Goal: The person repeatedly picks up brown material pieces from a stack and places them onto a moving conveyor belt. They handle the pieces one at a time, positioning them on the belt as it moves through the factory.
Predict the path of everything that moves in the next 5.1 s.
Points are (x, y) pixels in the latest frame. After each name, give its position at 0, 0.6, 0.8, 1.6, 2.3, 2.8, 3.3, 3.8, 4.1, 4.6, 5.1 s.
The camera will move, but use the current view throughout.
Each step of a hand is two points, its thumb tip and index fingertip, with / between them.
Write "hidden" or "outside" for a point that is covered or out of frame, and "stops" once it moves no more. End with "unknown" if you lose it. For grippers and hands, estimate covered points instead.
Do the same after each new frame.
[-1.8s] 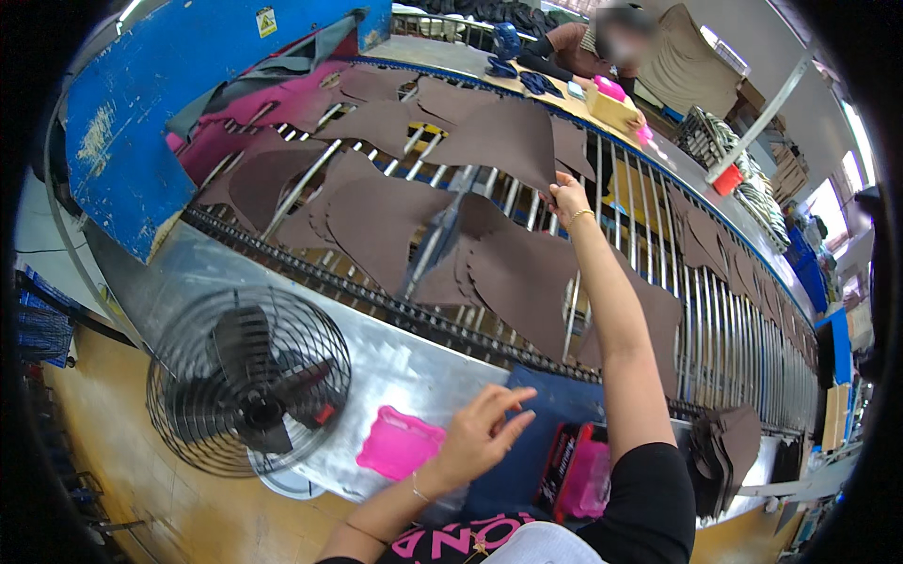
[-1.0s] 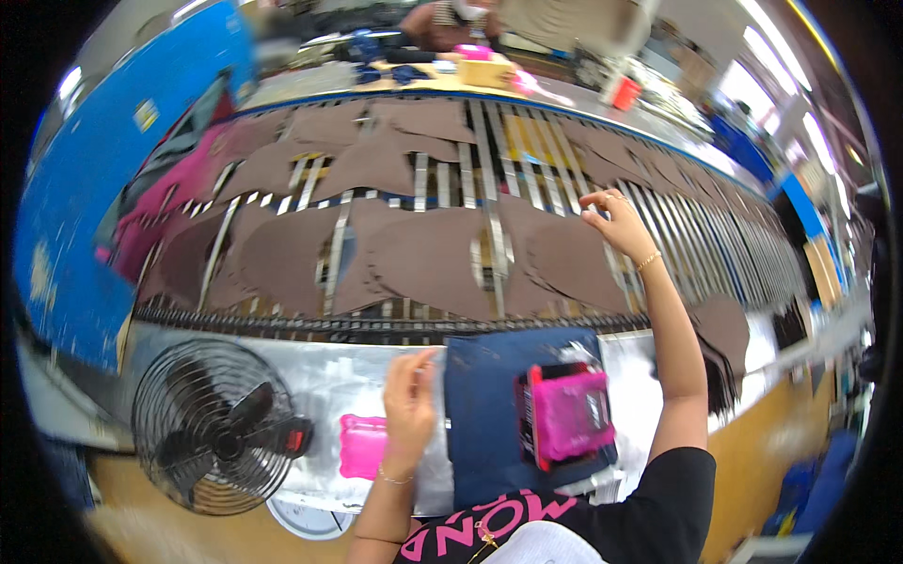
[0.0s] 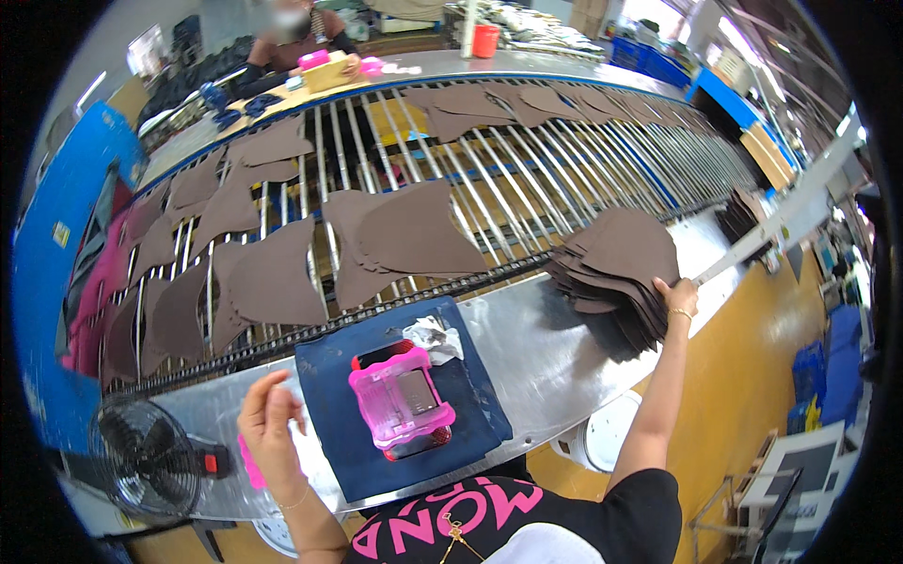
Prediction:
brown material piece: (631, 247) (631, 247) (631, 247) (631, 247) (630, 246) (655, 202) (345, 285) (325, 305) (340, 310) (545, 348) (546, 169)
left hand: (276, 387)/(286, 373) (526, 523)/(538, 510) outside (567, 504)/(565, 501) outside outside (262, 392)/(246, 362) (216, 408)/(212, 392) (235, 417)/(234, 412) (411, 389)/(408, 378) (344, 321)/(335, 289)
right hand: (654, 282)/(679, 288) (660, 289)/(685, 289) (643, 267)/(669, 268) (647, 273)/(673, 267) (663, 278)/(684, 269) (703, 255)/(701, 245) (457, 330)/(449, 310) (418, 374)/(420, 367) (441, 374)/(431, 369) (596, 350)/(595, 347) (556, 259)/(555, 239)

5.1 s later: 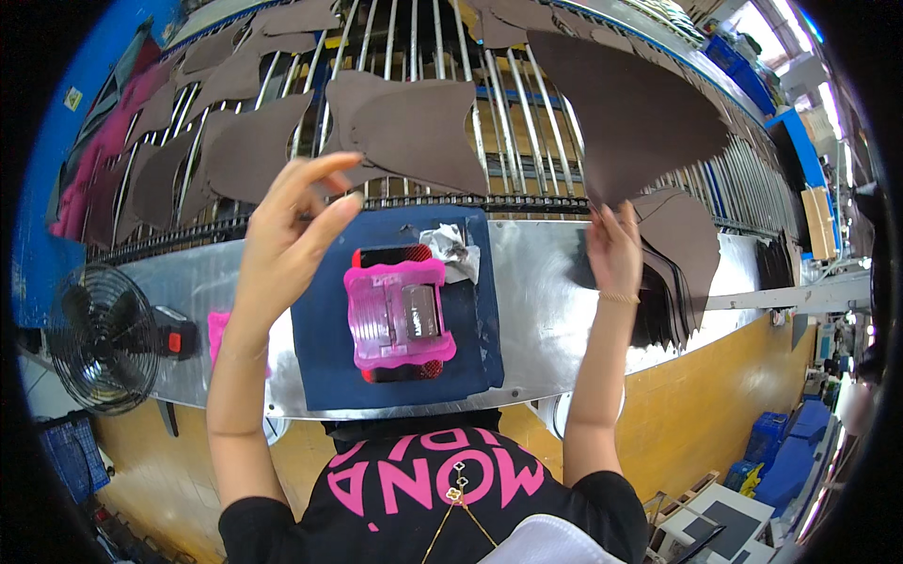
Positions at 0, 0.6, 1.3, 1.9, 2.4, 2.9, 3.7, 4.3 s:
brown material piece: (631, 116) (526, 131) stops
brown material piece: (684, 240) (684, 240) (680, 233) (706, 180) (356, 161) (383, 281) (551, 126) (513, 143)
left hand: (356, 207)/(354, 165) (258, 261)/(253, 228) (289, 250)/(290, 221) (324, 248)/(324, 213) (178, 281)/(175, 264) (284, 306)/(285, 300) (338, 271)/(330, 233) (307, 272)/(300, 232)
right hand: (607, 212)/(612, 190) (542, 178)/(544, 177) (688, 282)/(696, 299) (742, 263)/(741, 253) (435, 291)/(439, 273) (511, 313)/(507, 300) (624, 159)/(626, 148) (690, 224)/(698, 219)

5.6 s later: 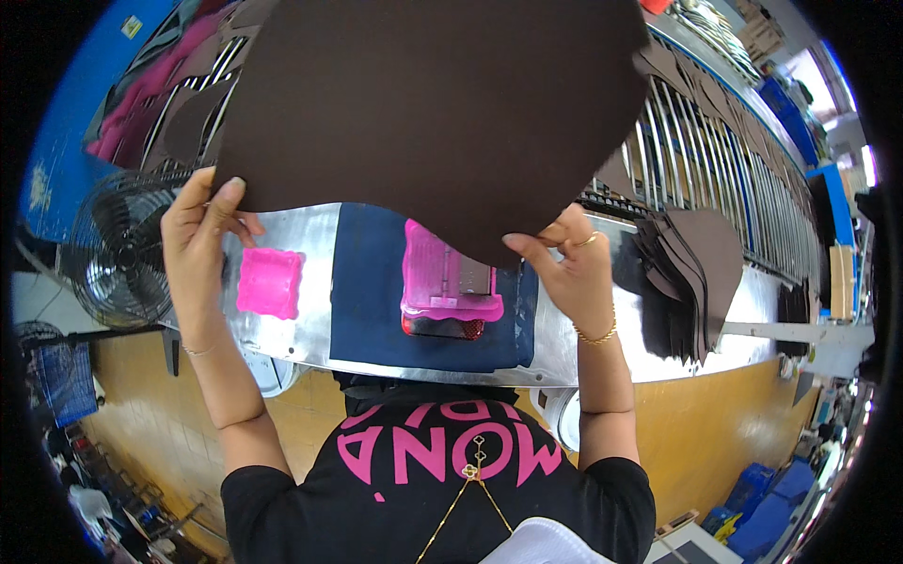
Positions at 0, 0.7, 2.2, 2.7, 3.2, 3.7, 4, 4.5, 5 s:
brown material piece: (430, 113) (471, 245) (560, 100) (551, 100) stops
brown material piece: (713, 254) (713, 254) (713, 254) (713, 254) (713, 254) (713, 254) (713, 254) (713, 256) (734, 159)
left hand: (236, 185)/(245, 175) (377, 241)/(373, 241) (351, 132)/(339, 75) (354, 161)/(341, 112) (352, 181)/(336, 127) (367, 199)/(350, 140) (367, 207)/(350, 148) (373, 215)/(357, 153) (411, 205)/(397, 134)
right hand: (506, 240)/(518, 209) (580, 300)/(578, 296) (583, 133)/(587, 140) (710, 300)/(722, 318) (710, 304)/(727, 319) (709, 303)/(722, 316) (710, 303)/(722, 318) (714, 308)/(719, 324) (753, 265)/(752, 251)

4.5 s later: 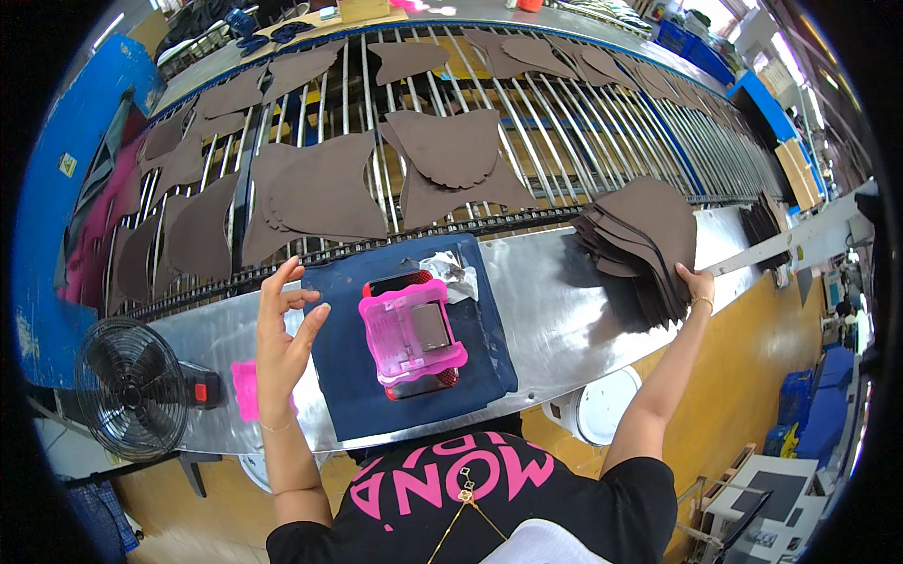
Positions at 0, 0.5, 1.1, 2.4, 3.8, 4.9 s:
brown material piece: (656, 219) (625, 134) (321, 210) (573, 223) (456, 170) (432, 168)
left hand: (327, 310)/(296, 260) (354, 293)/(321, 237) (195, 350)/(194, 338) (511, 181)/(499, 184) (403, 154)/(397, 154) (385, 161)/(376, 161)
right hand: (677, 264)/(689, 275) (684, 218)/(681, 203) (419, 311)/(419, 290) (690, 231)/(690, 216) (704, 373)/(686, 352) (712, 367)/(690, 355)

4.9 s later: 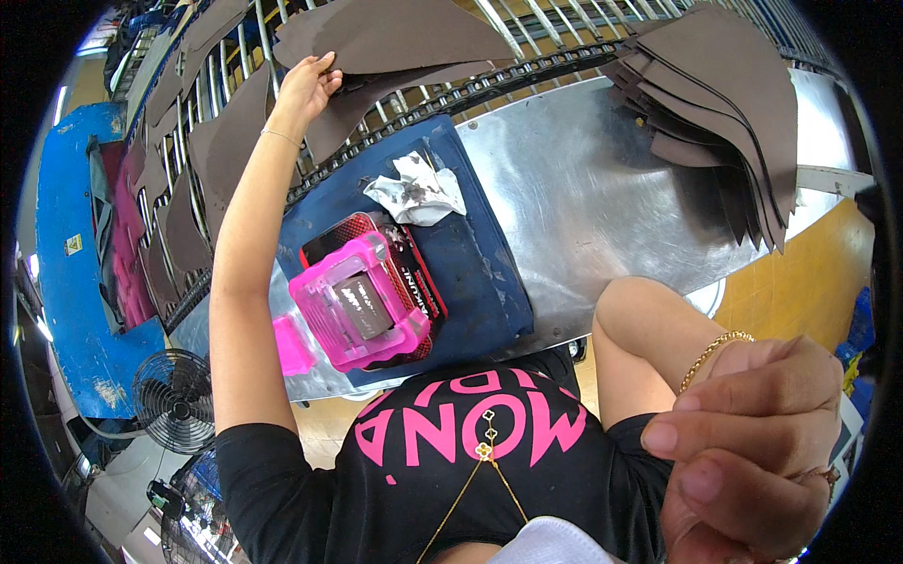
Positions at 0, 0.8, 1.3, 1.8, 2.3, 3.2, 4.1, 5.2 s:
brown material piece: (395, 35) (328, 63) stops
brown material piece: (734, 78) (734, 78) (734, 78) (745, 75) hidden (240, 231) (126, 108) (178, 124)
left hand: (331, 54)/(323, 58) (243, 165)/(231, 148) (210, 257)/(201, 234) (214, 273)/(204, 246) (237, 267)/(218, 224) (230, 348)/(231, 340) (198, 325)/(162, 301) (254, 305)/(235, 283)
right hand: (721, 557)/(702, 532) outside/(749, 552) (813, 173)/(818, 188) (772, 158)/(793, 174) unknown

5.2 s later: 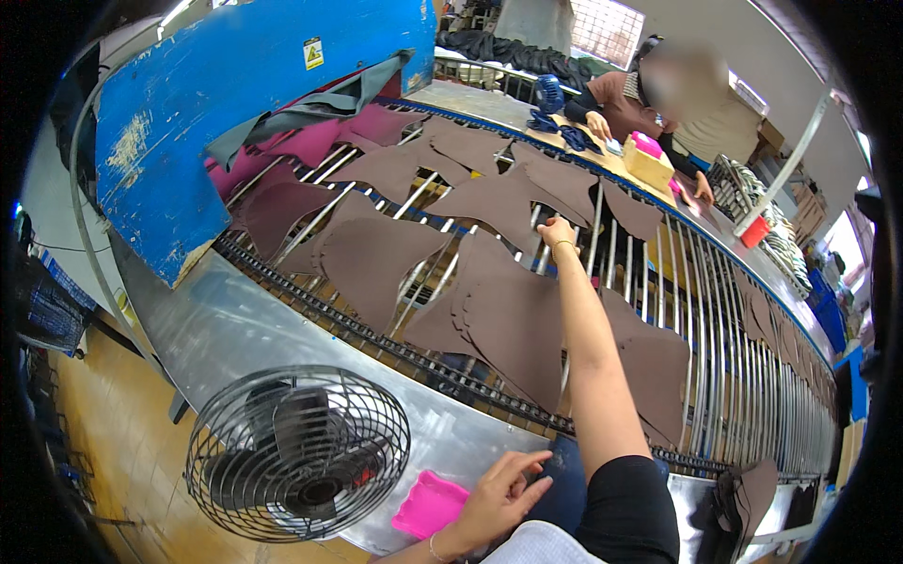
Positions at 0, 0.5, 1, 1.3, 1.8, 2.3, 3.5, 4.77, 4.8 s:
brown material piece: (758, 493) (758, 493) (758, 493) (769, 499) (811, 482) (686, 426) (764, 444) (745, 444) (745, 444)
brown material piece: hidden hidden hidden hidden (758, 487) (758, 487) (758, 487) (767, 488) (776, 482)
left hand: (547, 483)/(548, 453) (540, 477)/(545, 454) (539, 473)/(543, 449) (563, 495)/(565, 470) (646, 496)/(656, 459) (575, 491)/(568, 476) (667, 502)/(677, 480) (628, 504)/(640, 487) (632, 504)/(643, 487)
right hand: (538, 228)/(546, 221) (750, 413)/(757, 402) (740, 529)/(740, 538) (743, 527)/(749, 533) (780, 516)/(780, 505) (660, 526)/(672, 519) (710, 486)/(720, 472) (776, 520)/(779, 516) (783, 516)/(786, 511)

